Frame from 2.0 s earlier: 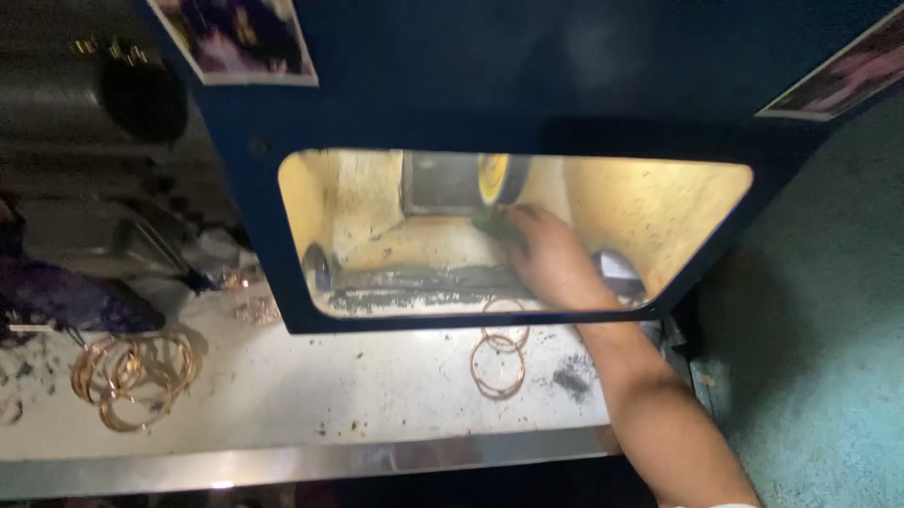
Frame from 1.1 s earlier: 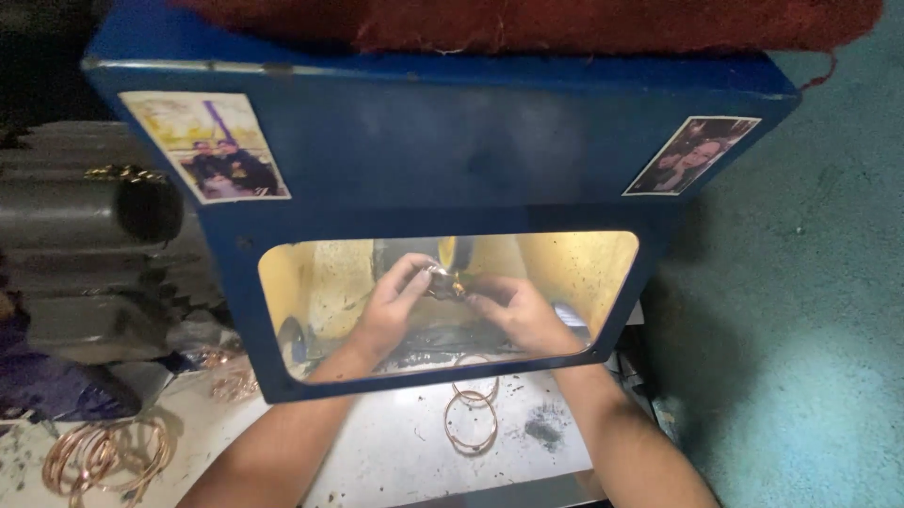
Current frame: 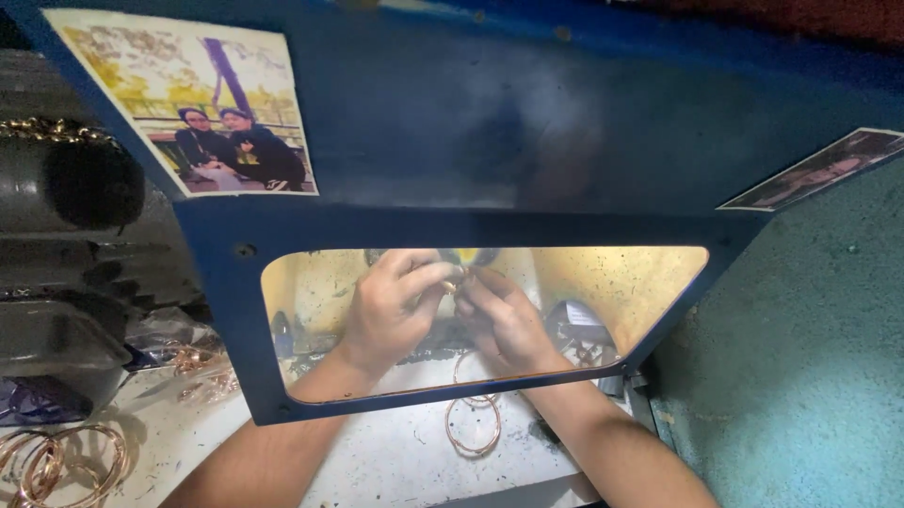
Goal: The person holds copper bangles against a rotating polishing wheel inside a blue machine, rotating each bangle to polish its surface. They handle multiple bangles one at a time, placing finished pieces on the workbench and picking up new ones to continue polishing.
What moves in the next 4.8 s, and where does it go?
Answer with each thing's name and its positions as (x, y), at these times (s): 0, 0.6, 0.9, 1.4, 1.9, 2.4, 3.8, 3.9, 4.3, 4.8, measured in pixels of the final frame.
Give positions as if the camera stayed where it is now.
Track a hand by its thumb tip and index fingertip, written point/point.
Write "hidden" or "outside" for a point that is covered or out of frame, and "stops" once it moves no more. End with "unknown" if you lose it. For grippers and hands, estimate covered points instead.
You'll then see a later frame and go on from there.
copper bangle: (455, 284) (456, 282) (471, 297) (471, 300) (471, 299) (469, 292) (450, 278) (455, 278) (469, 282) (458, 276)
left hand: (441, 274)/(456, 275) (443, 275)/(458, 277) (464, 308)/(468, 300) (466, 303)/(471, 299) (464, 303)/(467, 299) (465, 296)/(468, 294) (448, 259)/(452, 255) (446, 260)/(452, 255) (446, 280)/(460, 268) (442, 271)/(452, 257)
right hand: (462, 275)/(467, 294) (461, 275)/(466, 297) (481, 301)/(473, 293) (487, 301)/(478, 292) (479, 299)/(479, 285) (469, 296)/(475, 283) (460, 262)/(450, 270) (460, 264)/(454, 275) (481, 284)/(477, 276) (473, 274)/(465, 270)

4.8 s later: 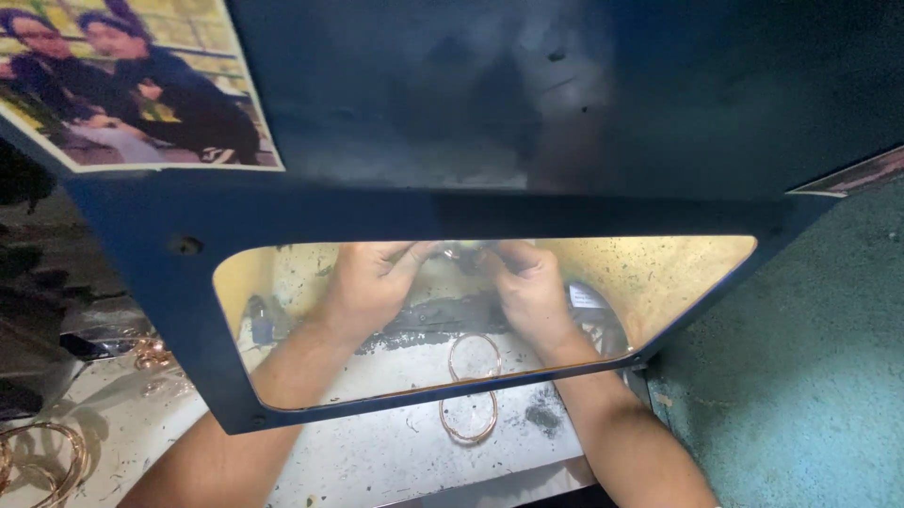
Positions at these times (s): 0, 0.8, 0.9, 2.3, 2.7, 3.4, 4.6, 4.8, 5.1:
copper bangle: (456, 254) (443, 257) (460, 258) (474, 255) (452, 257) (450, 264) (448, 259) (461, 269) (461, 273)
left hand: (440, 249)/(451, 234) (428, 238)/(439, 236) (435, 254)/(450, 244) (441, 254)/(459, 241) (424, 250)/(446, 239) (421, 257)/(434, 236) (436, 244)/(441, 247) (431, 271)/(445, 254) (432, 284)/(446, 256)
right hand: (473, 252)/(464, 247) (466, 258)/(456, 266) (475, 261)/(471, 259) (509, 252)/(490, 237) (489, 251)/(474, 244) (477, 257)/(464, 253) (473, 254)/(456, 244) (479, 271)/(472, 268) (484, 270)/(478, 273)

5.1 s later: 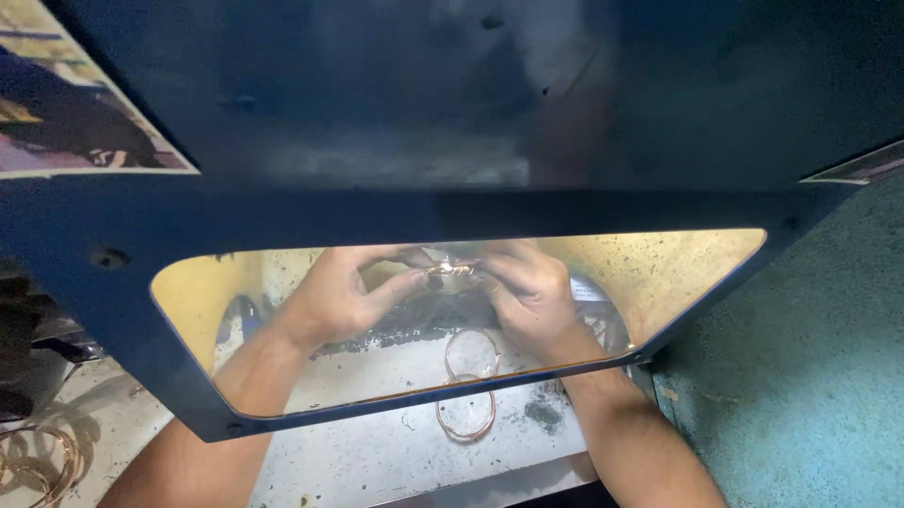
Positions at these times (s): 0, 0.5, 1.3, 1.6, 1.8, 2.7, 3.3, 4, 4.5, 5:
copper bangle: (452, 270) (442, 258) (445, 254) (454, 274) (453, 272) (413, 249) (333, 249) (407, 248) (435, 256) (431, 254)
green polishing compound bar: hidden hidden hidden hidden hidden (474, 258) (454, 250) (459, 274) (450, 259) (450, 259)
left hand: (422, 283)/(436, 252) (430, 248)/(426, 223) (418, 247)/(429, 235) (428, 276)/(441, 252) (436, 280)/(445, 248) (412, 259)/(417, 240) (379, 229)/(381, 227) (413, 249)/(417, 243) (432, 245)/(438, 238) (427, 242)/(434, 241)
right hand: (476, 267)/(470, 269) (469, 244)/(448, 248) (468, 252)/(458, 255) (477, 275)/(471, 268) (475, 270)/(472, 271) (472, 269)/(471, 234) (445, 258)/(472, 233) (447, 280)/(459, 246) (468, 250)/(455, 243) (464, 247)/(454, 248)

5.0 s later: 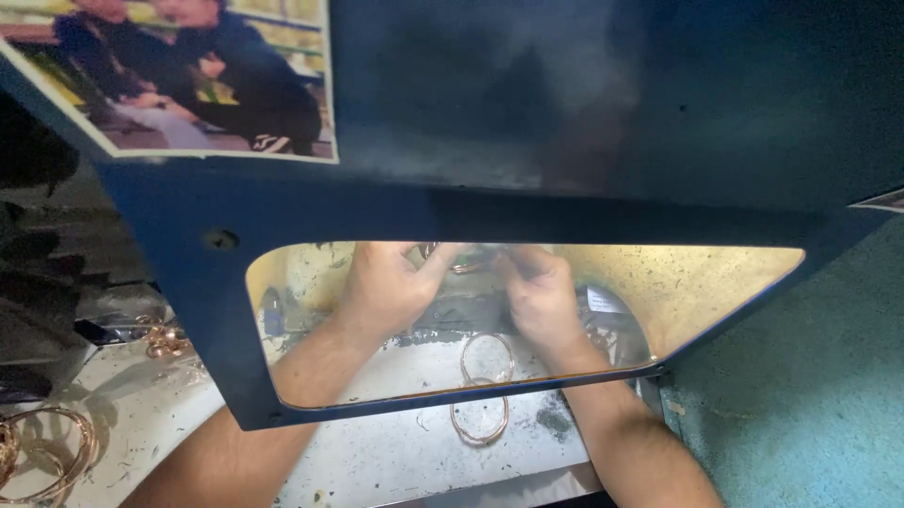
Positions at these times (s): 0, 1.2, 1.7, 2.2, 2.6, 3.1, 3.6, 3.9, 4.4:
copper bangle: (458, 257) (461, 260) (470, 253) (467, 252) (461, 256) (469, 254) (467, 259) (470, 250) (478, 255)
left hand: (459, 244)/(465, 244) (449, 240)/(451, 230) (447, 252)/(452, 237) (459, 242)/(458, 234) (452, 235)/(453, 234) (454, 265)/(463, 246) (453, 242)/(452, 241) (455, 245)/(456, 241) (452, 253)/(459, 237)

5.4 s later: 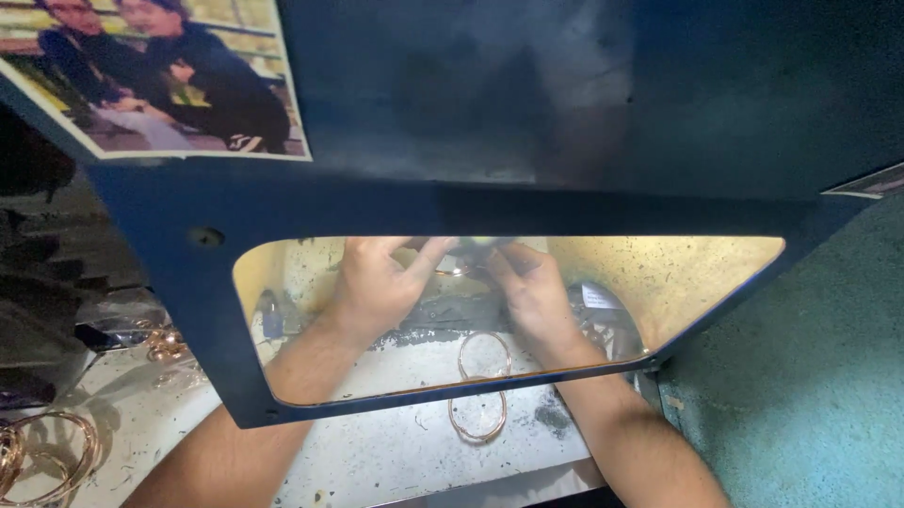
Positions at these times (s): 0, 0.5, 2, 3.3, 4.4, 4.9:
left hand: (446, 250)/(449, 244) (446, 256)/(454, 242) (429, 250)/(440, 237) (445, 234)/(457, 231) (444, 240)/(453, 233) (438, 233)/(448, 226)
right hand: (473, 247)/(461, 261) (496, 255)/(494, 259) (488, 249)/(476, 251) (475, 254)/(461, 259) (489, 248)/(477, 240) (471, 252)/(461, 254)

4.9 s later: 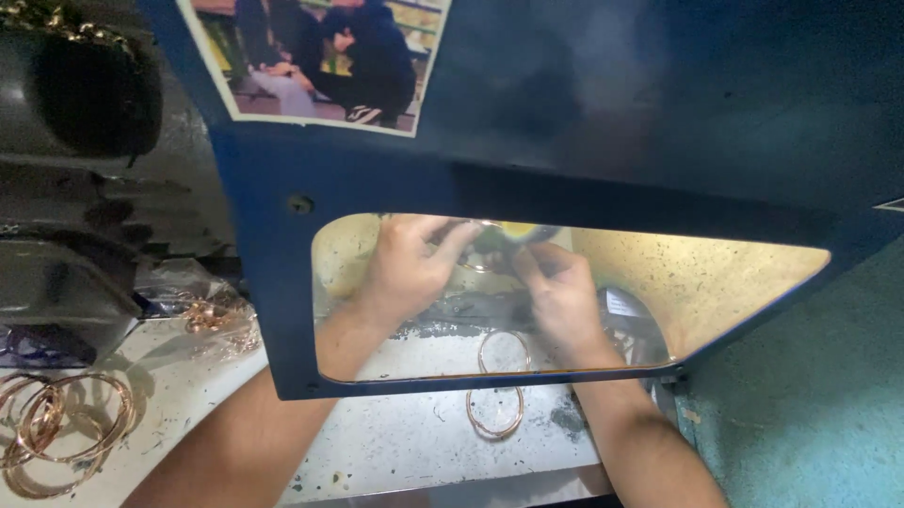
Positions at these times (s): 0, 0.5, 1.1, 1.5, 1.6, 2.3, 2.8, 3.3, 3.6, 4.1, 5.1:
copper bangle: (486, 248) (507, 258) (497, 248) (506, 255) (503, 253) (516, 274) (512, 262) (491, 245) (504, 260) (490, 248) (502, 255)
left hand: (477, 228)/(487, 221) (488, 251)/(505, 246) (477, 243)/(495, 238) (488, 244)/(505, 245) (487, 239)/(499, 246) (493, 275)/(503, 261) (497, 264)/(508, 250) (472, 240)/(484, 233) (489, 265)/(497, 246) (485, 237)/(493, 229) (488, 242)/(502, 237)
right hand: (504, 249)/(493, 251) (523, 257)/(515, 249) (511, 247)/(497, 251) (517, 253)/(500, 251) (515, 252)/(500, 251) (538, 293)/(530, 267) (526, 265)/(517, 253) (509, 252)/(498, 246) (519, 266)/(513, 260) (507, 247)/(494, 236) (515, 251)/(506, 238)

